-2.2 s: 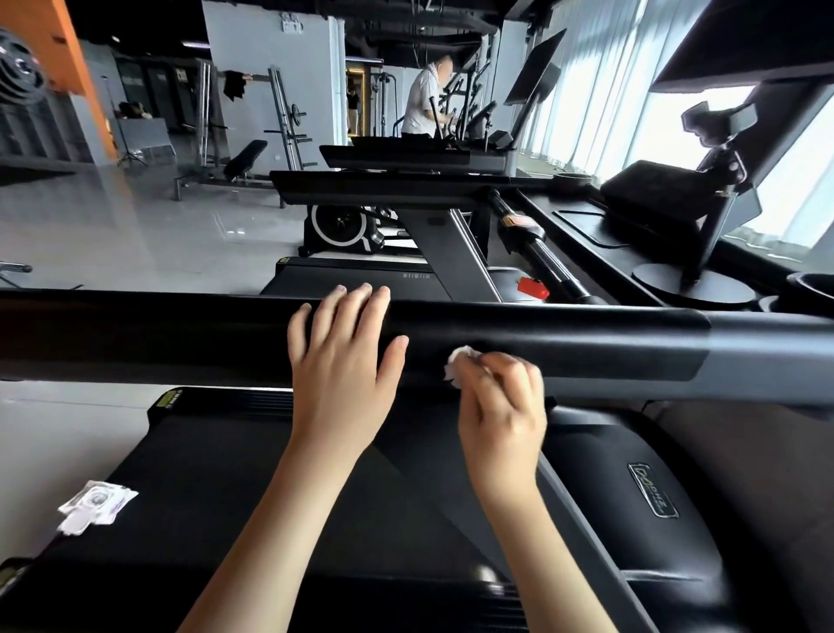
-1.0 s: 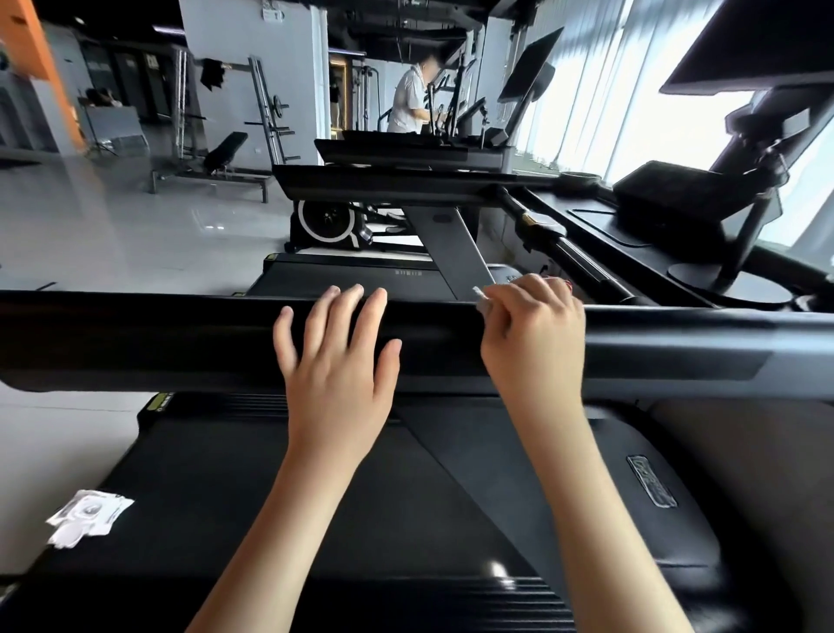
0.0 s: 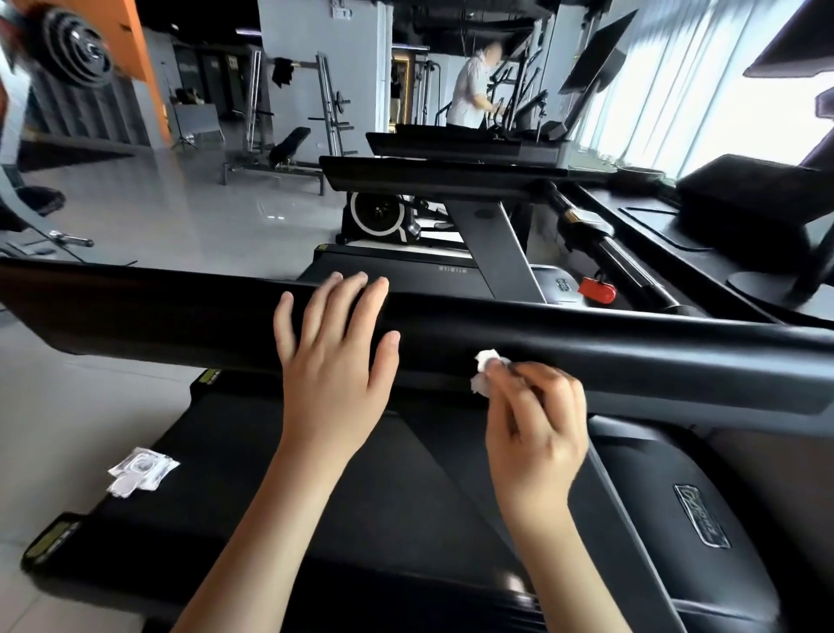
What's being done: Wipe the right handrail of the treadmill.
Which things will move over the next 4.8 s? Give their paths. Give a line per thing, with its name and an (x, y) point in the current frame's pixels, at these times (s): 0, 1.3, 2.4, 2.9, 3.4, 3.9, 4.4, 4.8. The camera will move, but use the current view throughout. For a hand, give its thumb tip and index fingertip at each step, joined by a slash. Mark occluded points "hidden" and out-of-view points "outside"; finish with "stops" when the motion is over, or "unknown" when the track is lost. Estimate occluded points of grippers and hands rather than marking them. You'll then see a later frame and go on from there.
crumpled white wipe: (486, 371) (388, 312) (378, 367) (419, 320) (334, 286) (350, 296) (374, 326) (347, 364)
left hand: (383, 325)/(372, 282) (335, 322)/(326, 277) (276, 299)/(267, 266) (272, 305)/(266, 270) (269, 311)/(265, 272) (256, 311)/(261, 269) (246, 311)/(245, 270) (244, 313)/(244, 269)
right hand: (510, 368)/(500, 360) (405, 305)/(395, 292) (398, 354)/(390, 366) (438, 308)/(440, 292) (342, 272)/(343, 283) (361, 285)/(353, 283) (388, 337)/(374, 320) (354, 367)/(345, 365)

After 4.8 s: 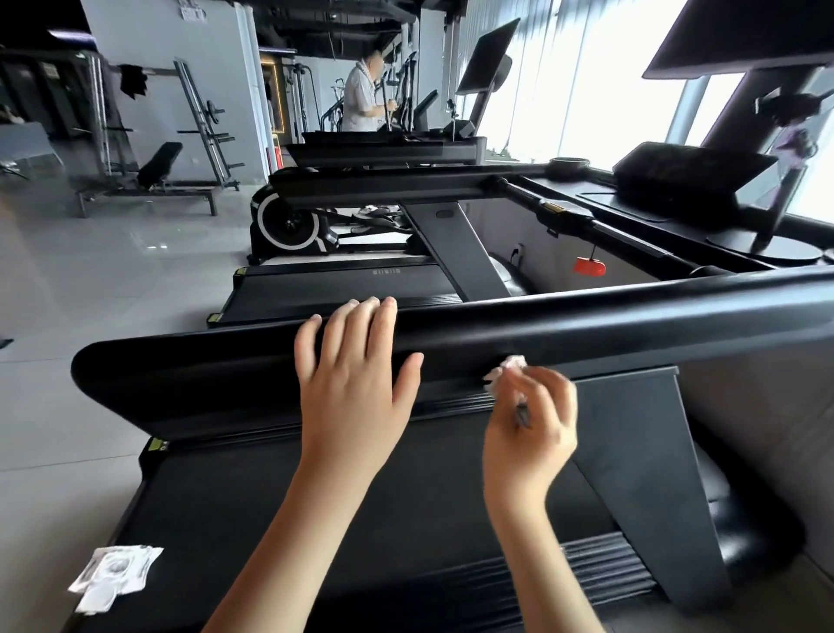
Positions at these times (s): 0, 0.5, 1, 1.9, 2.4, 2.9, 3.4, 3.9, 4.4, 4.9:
crumpled white wipe: (504, 373) (478, 339) (457, 297) (460, 343) (427, 376) (459, 352) (383, 329) (356, 312) (391, 326) (372, 386)
left hand: (406, 348)/(378, 304) (405, 349)/(380, 305) (405, 348)/(380, 304) (344, 354)/(333, 311) (343, 357)/(332, 310) (337, 360)/(325, 309) (312, 359)/(296, 316) (284, 362)/(263, 319) stops
right hand: (514, 374)/(502, 375) (493, 336)/(480, 322) (458, 279)/(454, 297) (471, 340)/(460, 327) (440, 375)/(430, 369) (472, 349)/(464, 340) (402, 329)/(385, 312) (359, 296)/(363, 313) (416, 339)/(397, 307) (390, 386)/(376, 378)

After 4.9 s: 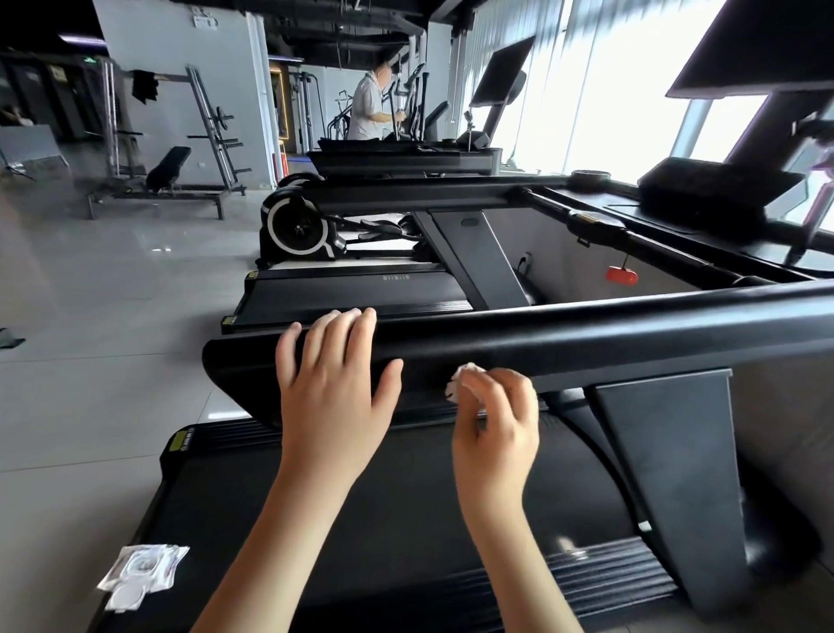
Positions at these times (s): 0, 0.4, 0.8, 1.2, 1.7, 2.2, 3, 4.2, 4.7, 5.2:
crumpled white wipe: (461, 381) (443, 386) (443, 374) (430, 332) (387, 312) (402, 367) (407, 370) (370, 314) (366, 379) (334, 389)
left hand: (387, 354)/(360, 316) (385, 355)/(359, 313) (372, 365)/(354, 318) (350, 370)/(324, 320) (341, 372)/(324, 320) (335, 376)/(324, 319) (323, 371)/(309, 317) (259, 364)/(259, 325) (254, 367)/(258, 326) (253, 368)/(257, 325)
right hand: (478, 381)/(465, 374) (454, 388)/(440, 384) (452, 374)/(442, 369) (439, 325)/(428, 319) (398, 300)/(388, 309) (413, 367)/(402, 359) (418, 372)/(412, 362) (378, 311)/(372, 312) (372, 388)/(361, 372) (343, 393)/(334, 383)

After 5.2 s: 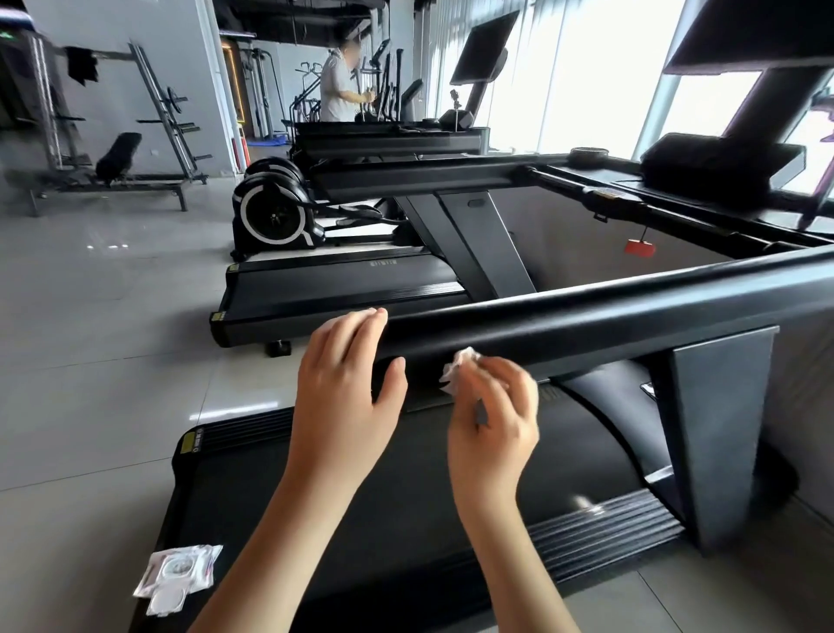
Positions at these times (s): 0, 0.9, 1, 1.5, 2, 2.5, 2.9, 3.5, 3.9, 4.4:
crumpled white wipe: (459, 369) (395, 309) (388, 323) (460, 341) (422, 388) (391, 346) (349, 340) (366, 382) (381, 402) (371, 426)
left hand: (393, 354)/(378, 313) (373, 354)/(372, 318) (373, 353)/(371, 317) (368, 349)/(371, 312) (366, 351)/(372, 314) (371, 363)/(354, 319) (336, 351)/(357, 340) (326, 345)/(352, 334) (326, 350)/(351, 343) (294, 381)/(324, 374)
right hand: (468, 372)/(459, 364) (411, 294)/(395, 306) (398, 311)/(384, 323) (484, 348)/(463, 329) (428, 399)/(425, 391) (412, 350)/(392, 330) (361, 316)/(349, 327) (373, 379)/(365, 375) (388, 399)/(383, 394) (380, 428)/(377, 421)

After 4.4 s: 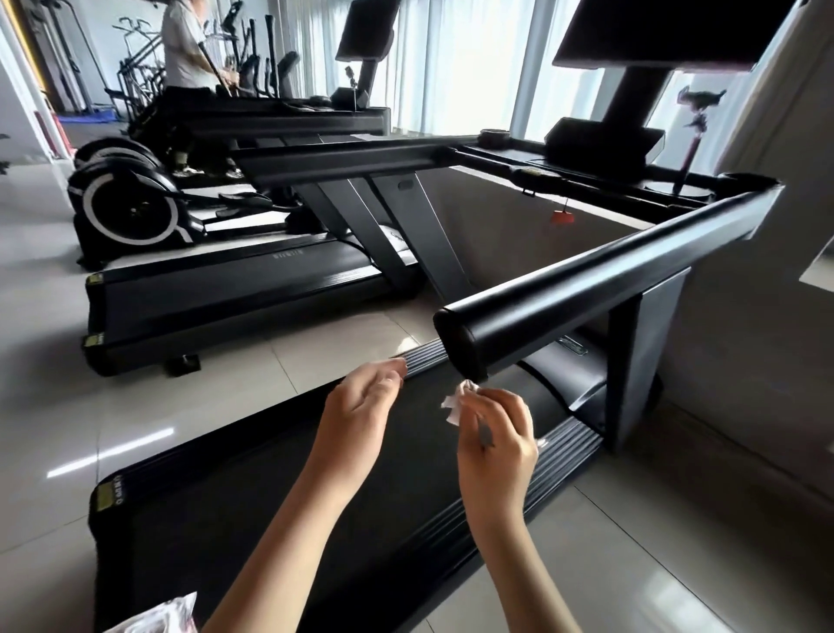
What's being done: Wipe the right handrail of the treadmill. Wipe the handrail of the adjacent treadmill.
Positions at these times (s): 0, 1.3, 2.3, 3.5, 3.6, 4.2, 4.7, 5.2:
crumpled white wipe: (457, 402) outside outside (46, 209) (77, 202) (190, 181) (227, 147) (246, 152)
left hand: (394, 374)/(414, 363) outside outside (21, 203)/(27, 202) (54, 194)/(60, 194) (200, 179)/(199, 176) (251, 161)/(247, 162) (266, 147)/(279, 144)
right hand: (466, 402)/(462, 396) outside outside (52, 208)/(48, 202) (83, 201)/(78, 194) (195, 182)/(190, 176) (227, 145)/(226, 142) (241, 148)/(246, 149)

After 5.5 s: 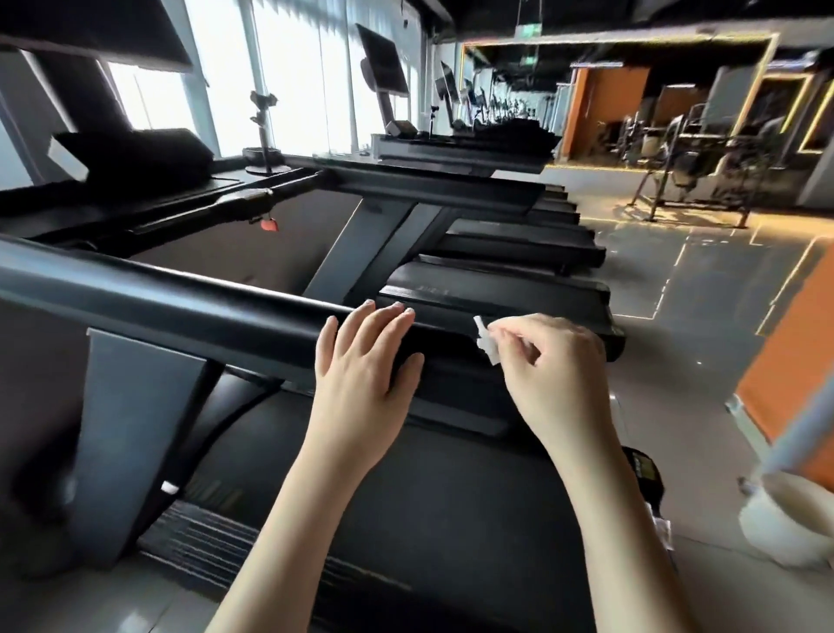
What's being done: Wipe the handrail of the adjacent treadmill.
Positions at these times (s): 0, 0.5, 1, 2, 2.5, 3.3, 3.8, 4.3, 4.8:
crumpled white wipe: (486, 341) (524, 361) (527, 376) (471, 420) (466, 400) (466, 340) (462, 374) (436, 408) (442, 397)
left hand: (413, 351)/(406, 313) (414, 356)/(405, 313) (421, 356)/(402, 314) (414, 357)/(403, 311) (415, 356)/(403, 310) (400, 352)/(389, 307) (400, 350)/(389, 308) (391, 353)/(388, 306) (371, 345)/(368, 306)
right hand: (508, 332)/(485, 343) (551, 357)/(533, 343) (556, 384)/(540, 365) (503, 419)/(489, 410) (493, 404)/(484, 392) (495, 331)/(477, 333) (490, 379)/(476, 372) (453, 401)/(443, 409) (460, 395)/(461, 386)

